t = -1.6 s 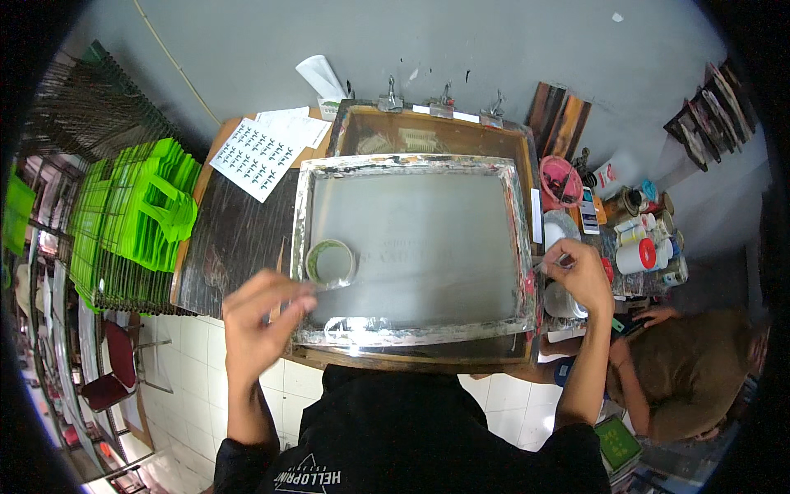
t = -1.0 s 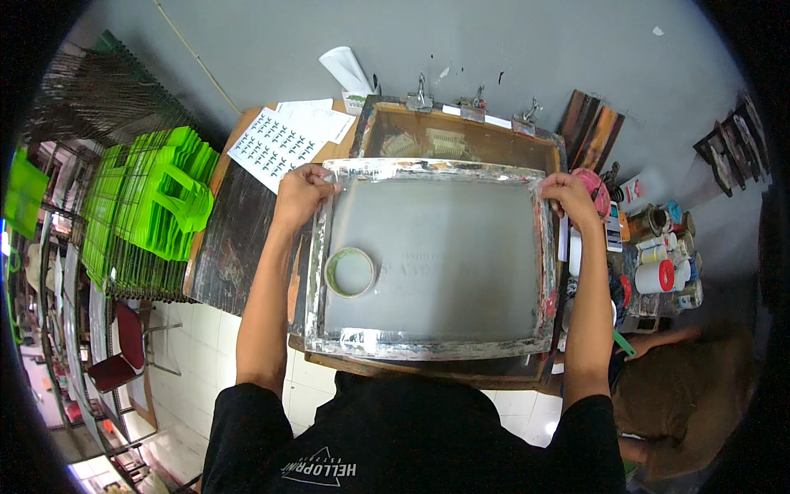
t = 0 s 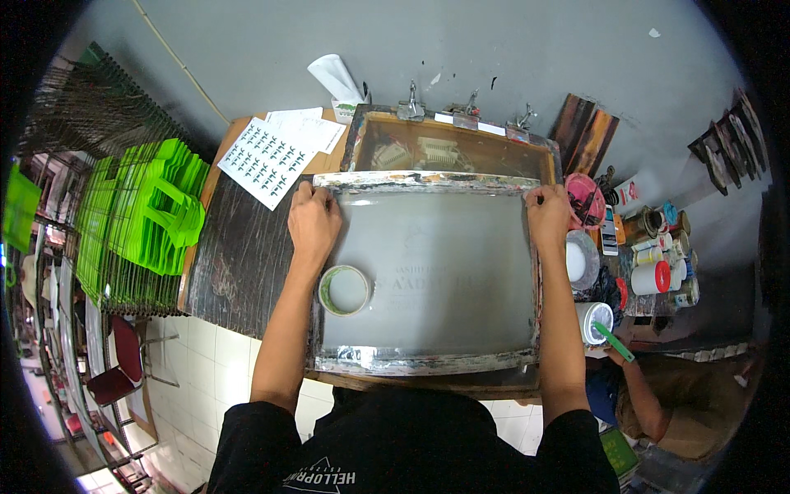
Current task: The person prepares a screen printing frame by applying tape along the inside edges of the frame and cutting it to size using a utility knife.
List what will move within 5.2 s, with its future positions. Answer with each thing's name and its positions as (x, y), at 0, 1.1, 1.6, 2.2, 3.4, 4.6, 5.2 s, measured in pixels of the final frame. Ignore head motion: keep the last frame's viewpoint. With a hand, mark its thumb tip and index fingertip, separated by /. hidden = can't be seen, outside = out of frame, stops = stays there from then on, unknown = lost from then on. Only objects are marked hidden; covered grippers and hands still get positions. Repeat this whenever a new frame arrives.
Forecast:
strip of clear tape: (423, 359) (423, 359) (423, 359) (423, 359) (423, 359) (430, 363) (433, 394)
left hand: (328, 201)/(325, 199) (329, 202)/(323, 195) (364, 205)/(358, 199) (357, 204)/(357, 200) (331, 191)/(336, 171) (317, 354)/(315, 351) (306, 364)/(308, 363)
right hand: (531, 195)/(534, 196) (522, 198)/(534, 192) (513, 198)/(516, 184) (493, 216)/(496, 200) (498, 213)/(507, 199) (552, 349)/(548, 343) (572, 416)/(569, 408)

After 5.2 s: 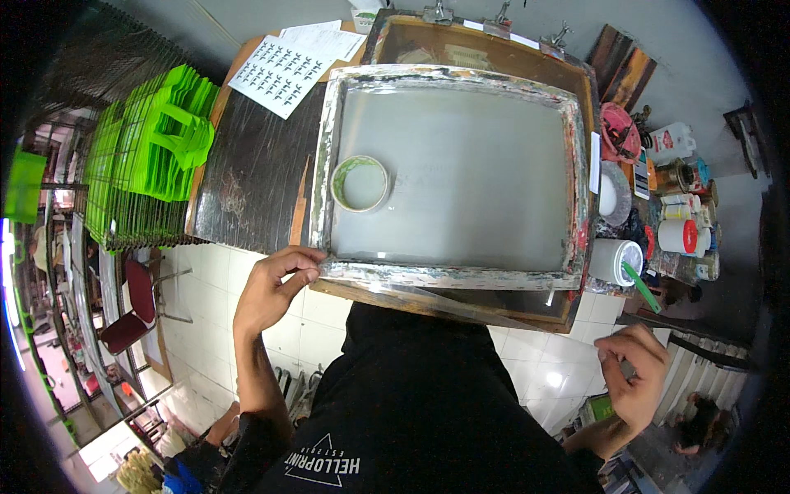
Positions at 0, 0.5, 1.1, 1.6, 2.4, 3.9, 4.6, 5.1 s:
strip of clear tape: (457, 309) (452, 296) (448, 272) (446, 270) (446, 269) (450, 266) (455, 267) (446, 267)
left hand: (314, 272)/(315, 271) (313, 274)/(311, 267) (325, 260)/(321, 255) (327, 251)/(323, 255) (333, 249)/(332, 243) (397, 286)/(398, 229) (391, 290)/(386, 250) (397, 289)/(390, 259)
right hand: (606, 355)/(605, 344) (575, 300)/(574, 286) (571, 267)/(573, 267) (570, 266)/(575, 265) (559, 262)/(566, 259) (511, 292)/(513, 263) (531, 297)/(537, 266) (495, 294)/(493, 262)

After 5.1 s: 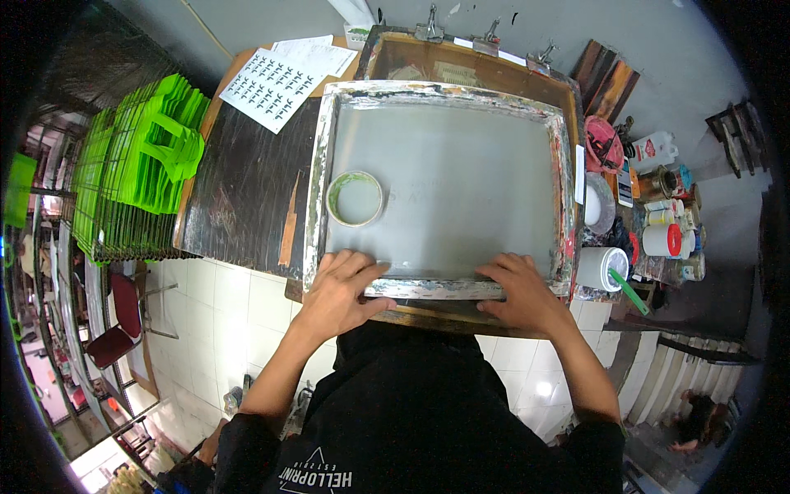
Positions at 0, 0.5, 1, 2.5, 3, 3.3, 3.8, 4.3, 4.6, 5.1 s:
screen printing frame: (444, 189) (439, 188) (443, 188) (452, 190) (452, 190) (452, 190) (440, 188) (420, 146) (429, 181) (445, 190)
roll of clear tape: (355, 199) (355, 199) (355, 199) (360, 197) (419, 245) (458, 256) (474, 322) (484, 227) (518, 162) (491, 210)
strip of clear tape: (438, 280) (407, 276) (448, 282) (441, 281) hidden hidden hidden hidden hidden hidden
left hand: (390, 303)/(383, 273) (350, 302)/(342, 259) (338, 297)/(325, 248) (370, 234)/(368, 224) (419, 287)/(421, 273) (449, 300)/(456, 276) (434, 106)/(418, 84) (352, 74)/(318, 72) (344, 169)/(315, 176) (376, 202)/(351, 171)
right hand: (486, 305)/(484, 274) (427, 309)/(427, 277) (339, 300)/(332, 279) (496, 272)/(511, 241) (450, 273)/(455, 252) (480, 279)/(489, 271) (497, 326)/(499, 324) (514, 237)/(514, 234) (546, 175)/(543, 171) (527, 210)/(528, 207)

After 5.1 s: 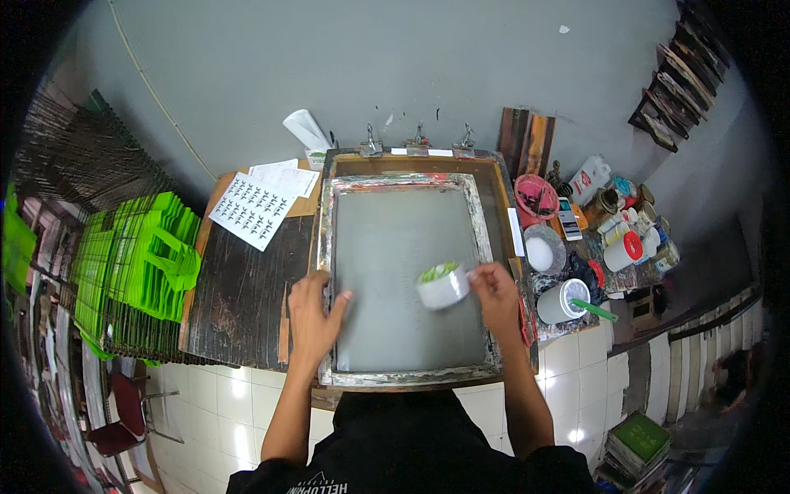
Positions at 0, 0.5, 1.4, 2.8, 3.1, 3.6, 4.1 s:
roll of clear tape: (442, 285) (413, 372) (378, 347) (308, 352) (303, 351) (311, 355) (319, 359)
red utility knife: (525, 321) (525, 321) (525, 321) (524, 311) (526, 298) (445, 393) (340, 384)
strip of clear tape: hidden hidden (445, 345) (418, 364) (409, 367) (398, 369) (409, 372)
left hand: (350, 296)/(328, 276) (412, 394)/(402, 385) (384, 346)/(373, 347) (317, 356)/(315, 339) (311, 369)/(316, 339) (315, 372)/(326, 340) (323, 367)/(324, 343)
right hand: (473, 277)/(474, 274) (436, 364)/(440, 362) (495, 336)/(500, 337) (517, 320)/(530, 314) (521, 305)/(536, 297) (452, 376)/(458, 356) (346, 397)/(362, 378)

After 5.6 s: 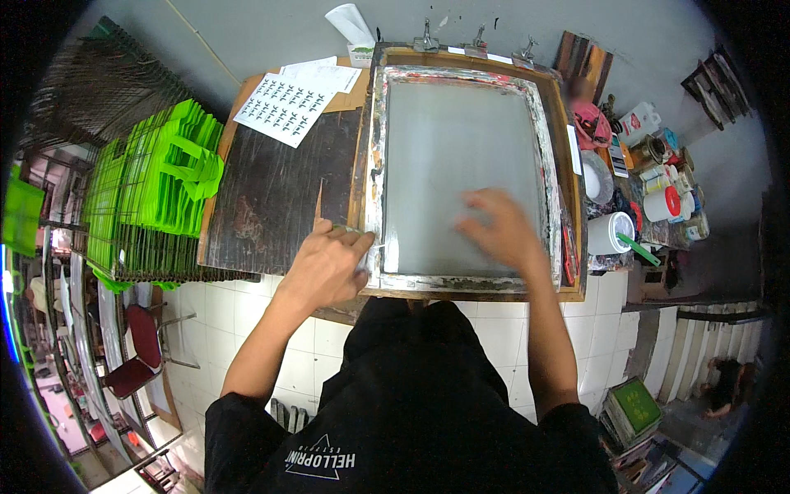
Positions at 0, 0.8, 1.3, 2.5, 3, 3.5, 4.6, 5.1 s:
roll of clear tape: (360, 247) (433, 205) (433, 213) stops
strip of clear tape: (463, 278) (549, 298) (557, 251) (475, 137) (456, 86) stops
left hand: (364, 271)/(367, 237) (446, 235)/(462, 203) (458, 309)/(463, 246) (392, 126)/(385, 121) (388, 84)/(381, 90) (395, 91)/(389, 89) (391, 94)/(387, 88) (436, 102)/(434, 99)
right hand: (461, 223)/(467, 200) (552, 314)/(567, 294) (485, 293)/(488, 277) (558, 153)/(560, 146) (524, 96)/(525, 97) (528, 100)/(530, 100) (525, 104)/(536, 94) (447, 107)/(442, 96)

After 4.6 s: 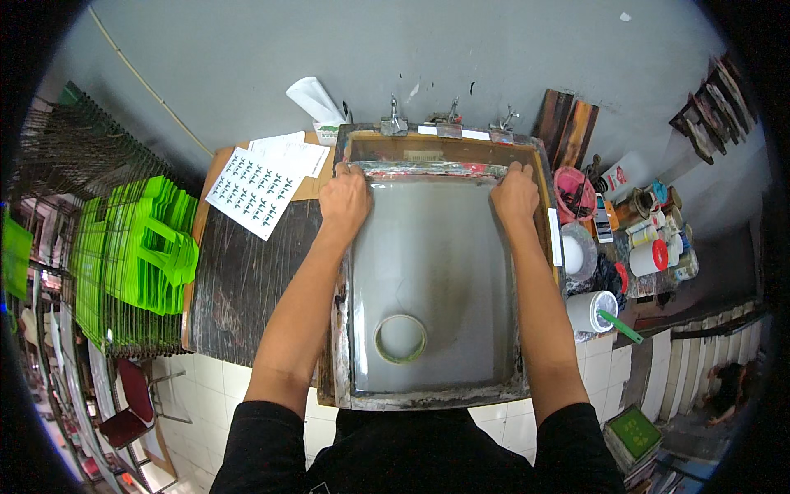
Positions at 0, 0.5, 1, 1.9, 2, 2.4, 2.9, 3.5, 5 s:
roll of clear tape: (400, 338) (400, 338) (400, 338) (400, 338) (400, 338) (400, 338) (399, 335) (420, 426) (405, 420)
left hand: (357, 187)/(352, 178) (404, 199)/(402, 193) (375, 192)/(365, 178) (353, 179)/(364, 161) (358, 178)/(369, 160) (362, 181)/(361, 155) (390, 365)/(398, 354) (413, 443)/(410, 431) (404, 418)/(399, 409)
right hand: (502, 184)/(515, 171) (417, 202)/(411, 187) (483, 199)/(487, 190) (455, 195)/(464, 187) (474, 194)/(485, 187) (490, 226)/(512, 201) (429, 338)/(423, 318) (448, 408)/(446, 401) (521, 371)/(526, 375)

